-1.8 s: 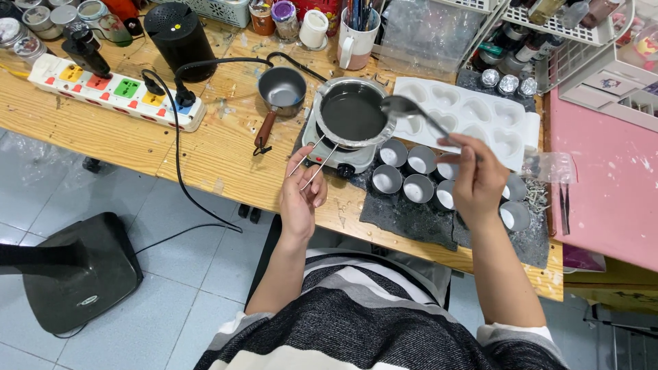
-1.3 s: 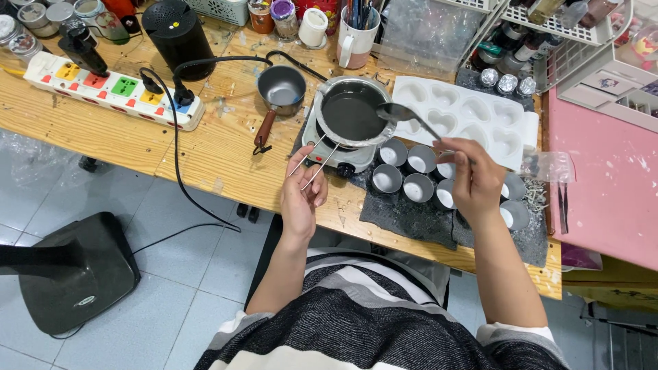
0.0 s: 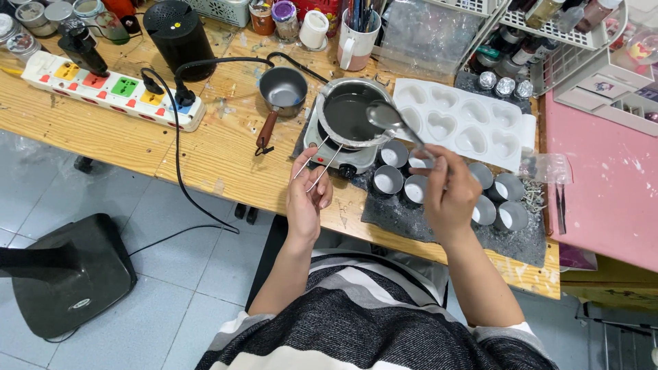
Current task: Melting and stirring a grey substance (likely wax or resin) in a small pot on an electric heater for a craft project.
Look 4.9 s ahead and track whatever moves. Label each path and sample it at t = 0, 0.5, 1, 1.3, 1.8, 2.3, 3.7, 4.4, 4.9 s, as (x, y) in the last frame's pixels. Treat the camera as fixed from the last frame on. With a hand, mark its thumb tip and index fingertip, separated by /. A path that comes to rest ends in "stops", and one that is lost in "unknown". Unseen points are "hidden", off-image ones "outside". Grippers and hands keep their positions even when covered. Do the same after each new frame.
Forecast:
metal spoon: (404, 128) (423, 141) (425, 129) (433, 155) (433, 158) (417, 124) (396, 129) (383, 110) (388, 122)
left hand: (304, 169)/(317, 151) (306, 170)/(319, 151) (306, 169)/(321, 151) (308, 169)/(320, 152) (306, 169)/(320, 151) (305, 169)/(319, 152) (318, 179)/(325, 156) (321, 180)/(326, 158) (303, 171)/(316, 156)
right hand: (435, 158)/(426, 147) (452, 175)/(446, 165) (454, 164)/(447, 151) (477, 167)/(465, 163) (487, 164)/(470, 162) (463, 138)/(451, 133) (429, 141)/(421, 138) (427, 100)/(414, 102) (409, 118)/(403, 111)

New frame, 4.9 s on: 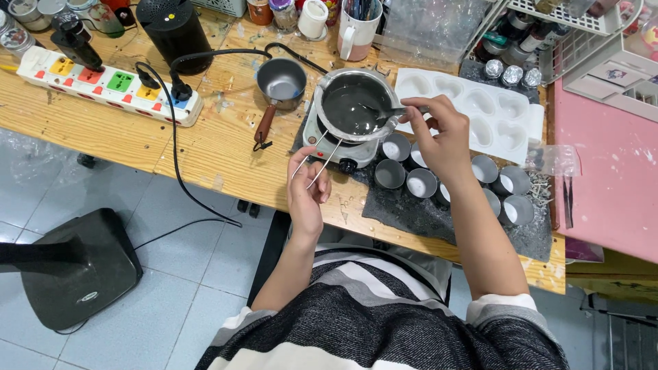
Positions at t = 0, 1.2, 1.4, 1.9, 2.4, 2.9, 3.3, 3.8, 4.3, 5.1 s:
steel melting pot with wire handle: (356, 106) (354, 105) (353, 104) (354, 104) (354, 104) (353, 104) (349, 103) (350, 105) (345, 103) (341, 100)
left hand: (303, 165)/(316, 150) (305, 165)/(315, 152) (306, 166)/(315, 151) (309, 166)/(318, 152) (311, 166)/(319, 153) (311, 167)/(320, 153) (299, 163)/(310, 149) (309, 169)/(315, 156) (316, 189)/(301, 151) (389, 213)/(390, 210)
right hand: (411, 109)/(404, 101) (351, 193)/(344, 169) (349, 194)/(341, 173) (348, 195)/(342, 173) (336, 197)/(335, 179) (340, 195)/(335, 179) (356, 185)/(360, 175) (395, 123)/(392, 112) (501, 107)/(498, 108) (456, 134)/(459, 133)

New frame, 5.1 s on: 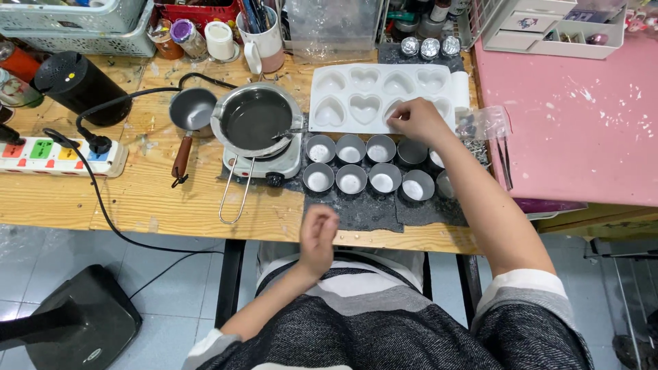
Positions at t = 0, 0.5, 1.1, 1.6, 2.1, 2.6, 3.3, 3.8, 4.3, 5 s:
left hand: (329, 220)/(331, 216) (394, 112)/(396, 106) (399, 90)/(395, 84) (408, 79)/(399, 80) (400, 77)/(398, 80) (384, 82)/(390, 77) (345, 106)/(359, 104) (372, 114)/(379, 108) (385, 135)/(377, 116) (395, 122)/(384, 111)
right hand: (392, 123)/(395, 121) (407, 91)/(411, 69) (410, 76)/(412, 77) (411, 72)/(408, 74) (412, 71)/(409, 74) (392, 83)/(391, 82) (290, 91)/(285, 84) (342, 71)/(344, 63) (399, 96)/(408, 83) (410, 81)/(409, 82)

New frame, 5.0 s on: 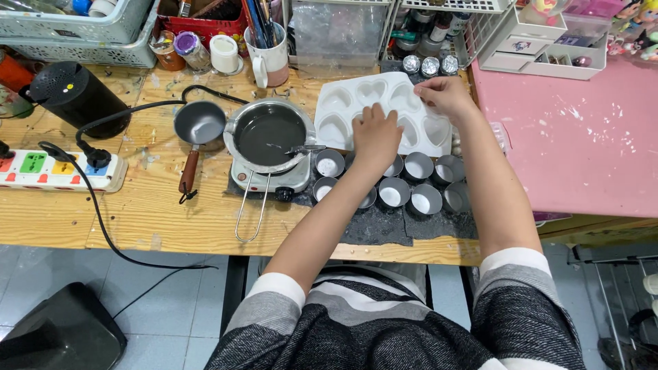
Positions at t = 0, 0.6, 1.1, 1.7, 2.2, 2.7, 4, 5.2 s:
left hand: (403, 131)/(391, 120) (415, 94)/(413, 101) (414, 94)/(411, 96) (417, 95)/(410, 105) (410, 91)/(411, 96) (410, 92)/(407, 92) (426, 101)/(416, 96) (415, 92)/(413, 92)
right hand: (415, 90)/(414, 91) (422, 90)/(422, 85) (432, 91)/(437, 81) (446, 87)/(452, 76) (442, 88)/(445, 80) (442, 89)/(441, 82) (435, 96)/(445, 80) (438, 94)/(443, 76)

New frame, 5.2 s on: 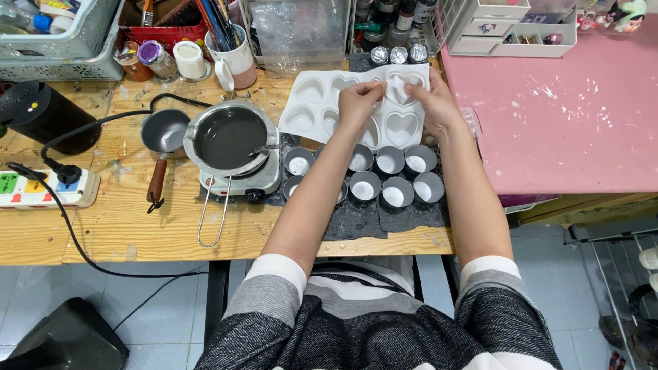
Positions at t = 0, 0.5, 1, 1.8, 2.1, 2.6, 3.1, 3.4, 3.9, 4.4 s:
steel melting pot with wire handle: (231, 139) (231, 139) (231, 139) (231, 139) (231, 139) (231, 139) (214, 136) stops
white silicone heart mold: (354, 107) (353, 104) (344, 105) (346, 105) (347, 106) (342, 102) (338, 100) (338, 100) (338, 93) (336, 92)
left hand: (385, 86)/(384, 86) (378, 77)/(378, 78) (224, 109)/(221, 105) (303, 112)/(305, 111) (309, 120)/(312, 114) (255, 206)/(231, 192) (212, 209)/(187, 207) (216, 216)/(191, 215) (301, 207)/(291, 196) (361, 105)/(357, 111)
right hand: (406, 87)/(410, 68) (402, 87)/(411, 61) (394, 83)/(401, 66) (398, 89)/(405, 80) (399, 90)/(406, 81) (396, 107)/(406, 81) (389, 106)/(403, 69) (389, 107)/(403, 75) (390, 107)/(394, 85) (389, 107)/(395, 88)

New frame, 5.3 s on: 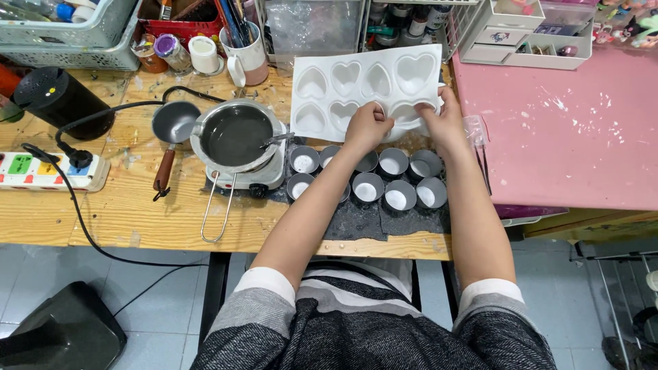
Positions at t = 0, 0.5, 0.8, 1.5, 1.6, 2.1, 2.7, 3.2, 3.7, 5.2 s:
white silicone heart mold: (364, 94) (363, 93) (362, 96) (359, 102) (359, 102) (360, 105) (361, 104) (362, 103) (360, 102) (352, 124)
left hand: (392, 122)/(382, 121) (392, 117)/(384, 117) (393, 113)/(384, 115) (376, 105)/(382, 105) (377, 107)/(382, 109) (373, 118)/(379, 113) (376, 117)/(374, 116) (384, 109)/(380, 110) (381, 110)/(382, 111) (210, 169)/(207, 175)
right hand: (415, 105)/(424, 92) (417, 104)/(418, 90) (412, 112)/(415, 95) (411, 115)/(437, 75) (405, 107)/(420, 77) (386, 117)/(389, 106) (390, 104)/(390, 104) (391, 105)/(389, 106) (390, 105)/(387, 106) (285, 134)/(276, 130)

